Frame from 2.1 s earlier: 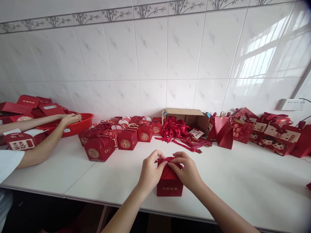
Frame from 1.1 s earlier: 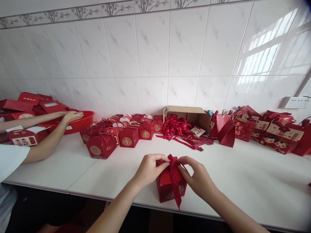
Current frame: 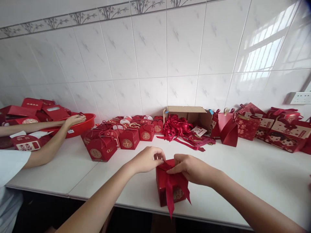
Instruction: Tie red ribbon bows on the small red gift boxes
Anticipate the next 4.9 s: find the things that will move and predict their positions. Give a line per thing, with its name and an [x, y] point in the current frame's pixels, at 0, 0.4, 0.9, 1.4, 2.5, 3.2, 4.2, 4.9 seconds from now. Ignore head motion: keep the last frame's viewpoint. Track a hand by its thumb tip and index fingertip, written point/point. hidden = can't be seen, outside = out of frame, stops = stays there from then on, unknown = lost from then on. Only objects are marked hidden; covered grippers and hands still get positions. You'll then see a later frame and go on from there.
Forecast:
small red gift box with gold emblem: [172, 185] [172, 185] [172, 186] [173, 188] [177, 191] [176, 192] [234, 150] [245, 136]
red satin ribbon: [169, 170] [170, 170] [172, 170] [174, 169] [177, 170] [177, 171] [235, 141] [249, 128]
red gift box with cord handles: [101, 148] [101, 148] [101, 148] [101, 148] [101, 148] [101, 148] [101, 148] [108, 144]
left hand: [162, 161]/[166, 163] [167, 168]/[165, 171] [173, 163]/[173, 163] [176, 165]/[164, 169] [178, 169]/[165, 171] [177, 172]/[170, 171] [156, 171]/[156, 162] [118, 149]/[108, 144]
right hand: [177, 169]/[164, 175] [180, 168]/[167, 175] [179, 167]/[170, 175] [177, 161]/[184, 161] [180, 159]/[184, 167] [184, 156]/[180, 164] [233, 163]/[266, 153] [221, 183]/[215, 173]

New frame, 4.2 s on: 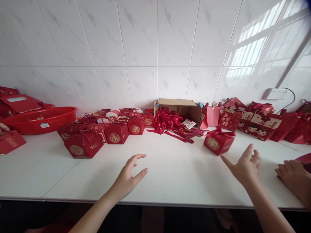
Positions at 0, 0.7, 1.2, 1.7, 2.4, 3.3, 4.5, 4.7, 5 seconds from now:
small red gift box with gold emblem: [219, 142] [229, 129] stops
red satin ribbon: [220, 133] [232, 122] stops
red gift box with cord handles: [84, 144] [91, 140] [93, 150] [147, 152] [144, 150] [148, 155] [148, 152] [151, 150] [152, 152]
red satin ribbon: hidden hidden hidden hidden [160, 134] [155, 142] [173, 137] [177, 136] [159, 147]
left hand: [145, 166]/[145, 156] [102, 145]/[90, 140] [94, 152]/[83, 144] [146, 158]/[143, 146] [145, 141]/[148, 138] [147, 145]/[151, 143] [145, 148]/[143, 149] [145, 144]/[144, 144] [144, 144]/[143, 141]
right hand: [218, 153]/[246, 143] [206, 172]/[201, 163] [183, 148]/[181, 146] unknown

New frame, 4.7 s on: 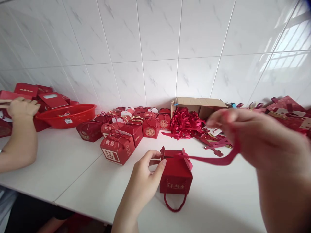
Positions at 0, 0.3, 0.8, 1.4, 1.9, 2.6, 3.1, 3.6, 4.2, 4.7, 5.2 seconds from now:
red satin ribbon: [221, 161] [186, 167] [186, 168] [185, 168] [182, 170] [136, 161] [161, 168] [170, 161] [174, 157] [176, 156] [180, 161]
left hand: [165, 159]/[164, 158] [163, 158]/[161, 152] [160, 157]/[160, 152] [161, 159]/[161, 152] [160, 158]/[162, 155] [91, 158]/[76, 161] [165, 155]/[161, 166] [163, 159]/[162, 164] [162, 154]/[158, 160] [163, 158]/[158, 157] [161, 162]/[156, 161]
right hand: [210, 132]/[203, 140] [176, 157]/[178, 164] [178, 157]/[181, 163] [177, 156]/[177, 162] [175, 159]/[179, 164] [198, 157]/[189, 147] [194, 163]/[190, 156] [193, 152]/[189, 155] [185, 150]/[189, 158] [188, 150]/[199, 161] [187, 157]/[199, 166]

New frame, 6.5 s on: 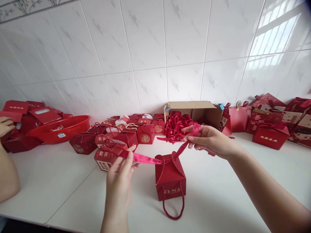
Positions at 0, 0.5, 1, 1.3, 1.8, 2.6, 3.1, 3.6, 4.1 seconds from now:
red satin ribbon: [167, 161] [167, 161] [166, 161] [166, 161] [167, 162] [167, 165] [168, 159] [168, 160] [169, 137]
left hand: [133, 152]/[134, 149] [126, 154]/[126, 148] [124, 169]/[125, 162] [125, 173]/[126, 165] unknown
right hand: [189, 140]/[182, 133] [201, 128]/[190, 129] [202, 149]/[200, 141] [206, 156]/[203, 159] [211, 145]/[211, 147] [217, 133]/[216, 132] [186, 104]/[185, 113] [181, 101]/[180, 113] [173, 116]/[170, 127]

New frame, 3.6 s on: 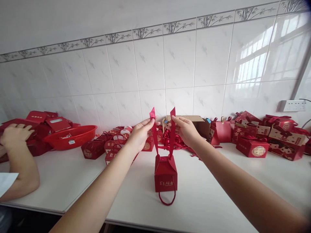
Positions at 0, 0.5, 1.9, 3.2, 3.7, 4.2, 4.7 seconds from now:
red gift box with cord handles: [166, 175] [166, 175] [166, 174] [170, 187] stops
red satin ribbon: [164, 151] [165, 136] [167, 158] [174, 175] [175, 175] [176, 160] [174, 165]
left hand: [156, 120]/[158, 118] [167, 127]/[161, 125] [127, 147]/[132, 142] [164, 169]/[157, 176] [162, 171]/[152, 177] [171, 162]/[169, 163] [170, 163]/[170, 163]
right hand: [172, 116]/[172, 123] [167, 124]/[166, 129] [205, 151]/[204, 159] [180, 179]/[186, 182] [183, 173]/[194, 181] [181, 160]/[181, 167] [177, 165]/[177, 167]

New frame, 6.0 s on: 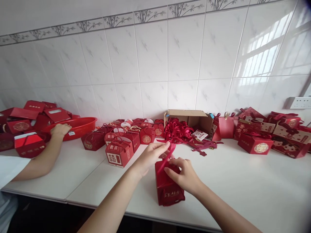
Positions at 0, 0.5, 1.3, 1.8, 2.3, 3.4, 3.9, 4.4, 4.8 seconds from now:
red satin ribbon: [168, 157] [169, 161] [168, 161] [167, 159] [169, 160] [171, 169] [169, 171] [174, 174] [174, 174]
left hand: [171, 142]/[175, 151] [164, 159]/[164, 162] [165, 163]/[164, 164] [165, 162]/[165, 161] [166, 165]/[168, 165] [166, 165]/[167, 169] [162, 165]/[170, 162] [166, 167]/[168, 171] [168, 168]/[165, 168]
right hand: [166, 167]/[166, 173] [168, 160]/[169, 170] [170, 165]/[168, 167] [168, 159]/[165, 166] [170, 161]/[165, 165] [170, 160]/[167, 157] [177, 170]/[164, 173] [181, 171]/[166, 176] [181, 171]/[167, 176]

